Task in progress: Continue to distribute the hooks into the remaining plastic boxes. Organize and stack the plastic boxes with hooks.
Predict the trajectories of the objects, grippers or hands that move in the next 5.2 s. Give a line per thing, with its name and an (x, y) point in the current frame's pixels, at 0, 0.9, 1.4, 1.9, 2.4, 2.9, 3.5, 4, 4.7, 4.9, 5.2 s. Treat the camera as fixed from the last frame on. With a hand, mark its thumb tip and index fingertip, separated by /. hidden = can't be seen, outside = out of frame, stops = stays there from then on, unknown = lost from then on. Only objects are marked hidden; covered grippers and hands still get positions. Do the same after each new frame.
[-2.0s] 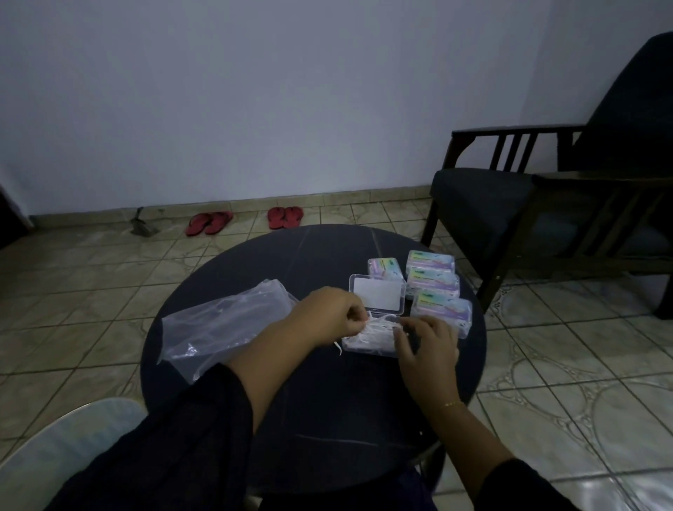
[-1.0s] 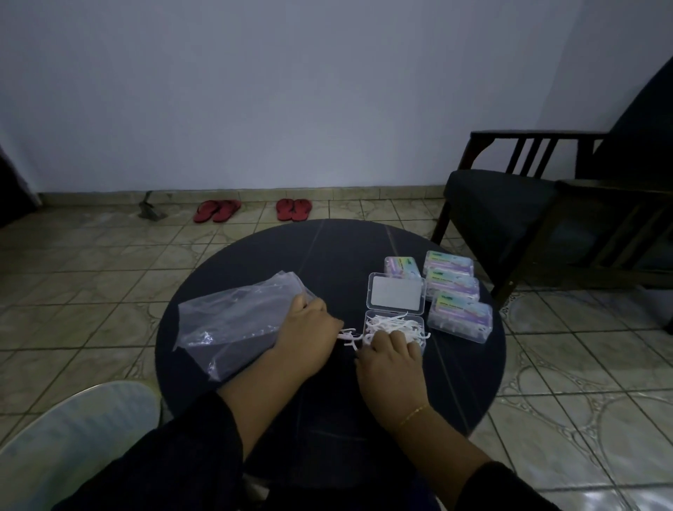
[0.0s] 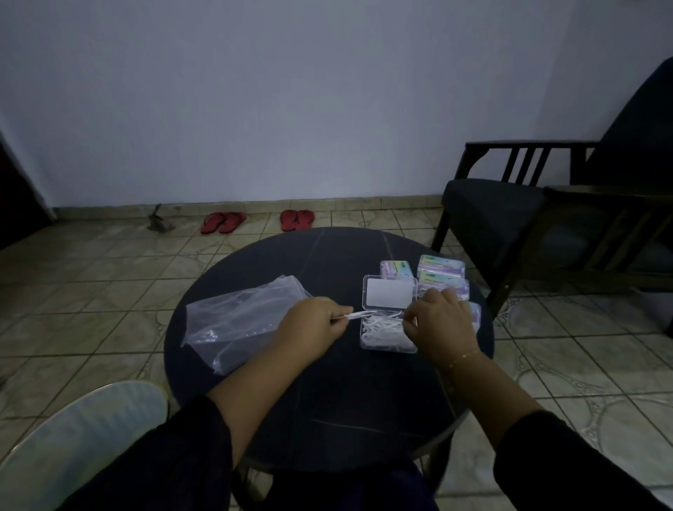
clear plastic box with pastel label: (388, 328) (386, 328) (374, 341) (369, 344) (367, 345) (371, 326) (349, 296) (334, 276) (332, 277) (331, 273) (334, 270)
clear plastic box with pastel label: (396, 272) (396, 272) (396, 272) (396, 272) (396, 272) (396, 272) (398, 253) (373, 235) (336, 217) (333, 210) (333, 210)
clear plastic box with pastel label: (442, 268) (442, 268) (442, 268) (442, 268) (442, 268) (442, 268) (440, 261) (424, 254) (376, 247) stops
clear plastic box with pastel label: (444, 287) (444, 287) (444, 287) (444, 287) (444, 287) (444, 287) (444, 283) (428, 275) (373, 267) stops
clear plastic box with pastel label: (460, 315) (460, 315) (460, 315) (460, 315) (460, 315) (460, 315) (460, 315) (460, 315) (395, 296) (394, 297) (385, 293)
left hand: (346, 315)/(351, 301) (372, 332)/(361, 309) (374, 344)/(337, 317) (383, 343)/(346, 330) (372, 361)/(347, 317) (366, 345)/(361, 330) (396, 295)/(394, 251) (375, 270)/(377, 252) (348, 248)/(343, 238) (338, 270)/(336, 247) (342, 270)/(336, 246)
right hand: (401, 312)/(403, 307) (412, 332)/(414, 312) (388, 324)/(410, 295) (384, 332)/(379, 322) (381, 350)/(374, 331) (380, 326)/(378, 308) (399, 278)/(419, 259) (386, 269)/(400, 253) (363, 259)/(367, 242) (375, 269)/(377, 254) (364, 267)/(371, 248)

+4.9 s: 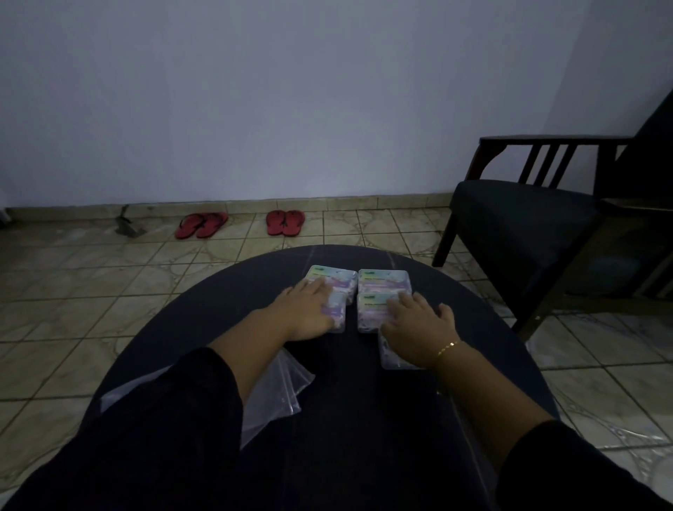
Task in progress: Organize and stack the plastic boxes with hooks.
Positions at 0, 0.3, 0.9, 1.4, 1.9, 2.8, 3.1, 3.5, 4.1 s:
clear plastic box with pastel label: (324, 312) (328, 308) (317, 311) (287, 308) (282, 308) (319, 306) (321, 307) (310, 304) (308, 304)
clear plastic box with pastel label: (331, 281) (331, 281) (331, 281) (331, 281) (331, 281) (331, 281) (305, 271) (291, 272) (289, 275)
clear plastic box with pastel label: (384, 282) (384, 282) (384, 282) (384, 282) (384, 282) (354, 278) (344, 274) stops
clear plastic box with pastel label: (383, 312) (377, 307) (382, 305) (353, 311) (349, 310) (378, 310) (374, 309) (359, 303) (356, 303)
clear plastic box with pastel label: (408, 349) (396, 342) (417, 335) (426, 320) (432, 310) (405, 283) (400, 282) (393, 278) (391, 277)
left hand: (334, 315)/(330, 279) (339, 315)/(330, 280) (384, 299)/(380, 276) (349, 301)/(355, 279) (343, 299)/(345, 273) (381, 296)/(373, 254) (358, 300)/(333, 270) (337, 292)/(319, 264) (335, 288)/(317, 262)
right hand: (384, 317)/(386, 292) (369, 314)/(378, 283) (425, 324)/(423, 316) (428, 305)/(435, 290) (412, 304)/(427, 285) (385, 282)/(390, 265) (378, 284)/(388, 267) (351, 283)/(380, 268) (352, 280)/(370, 267)

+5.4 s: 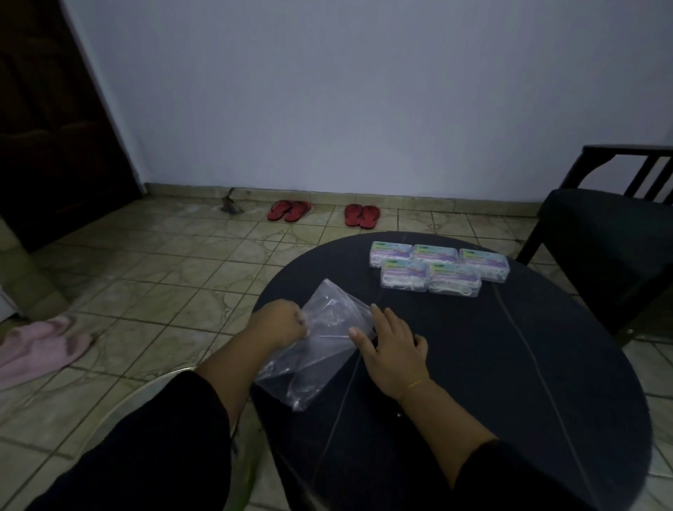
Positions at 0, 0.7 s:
clear plastic bags: (314, 343) (138, 403)
left hand: (307, 332)/(298, 333) (150, 398)/(146, 405)
right hand: (352, 327)/(371, 302) (254, 350)/(254, 325)

